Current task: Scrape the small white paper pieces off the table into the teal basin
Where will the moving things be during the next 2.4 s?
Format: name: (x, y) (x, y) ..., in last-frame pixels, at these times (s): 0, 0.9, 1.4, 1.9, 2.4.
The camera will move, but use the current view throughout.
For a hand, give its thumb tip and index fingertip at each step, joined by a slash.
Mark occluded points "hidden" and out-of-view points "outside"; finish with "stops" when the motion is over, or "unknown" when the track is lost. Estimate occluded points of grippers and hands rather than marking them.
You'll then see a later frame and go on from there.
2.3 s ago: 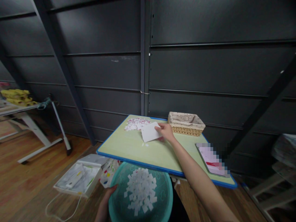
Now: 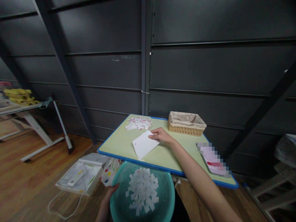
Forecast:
white card: (145, 144) (150, 130) (152, 131) stops
right hand: (149, 138)/(148, 138) (156, 126)/(155, 125) (157, 126)/(156, 125) stops

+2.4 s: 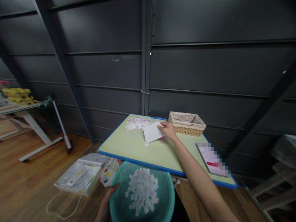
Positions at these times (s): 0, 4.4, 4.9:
white card: (153, 133) (150, 132) (148, 130)
small white paper piece: (146, 144) (145, 142) (144, 138)

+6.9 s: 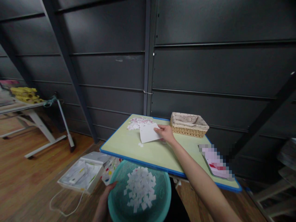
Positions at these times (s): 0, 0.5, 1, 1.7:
white card: (149, 133) (147, 138) (148, 141) (152, 133)
small white paper piece: (141, 145) (141, 150) (142, 155) (141, 160)
right hand: (154, 129)/(153, 127) (152, 133)/(151, 133) (152, 135)/(152, 135) (157, 128)/(156, 129)

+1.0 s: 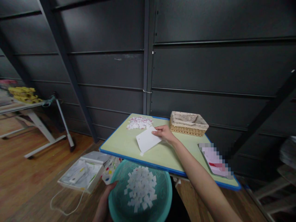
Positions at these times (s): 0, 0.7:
white card: (148, 140) (152, 132)
right hand: (152, 134)/(152, 135) (157, 128)/(156, 128)

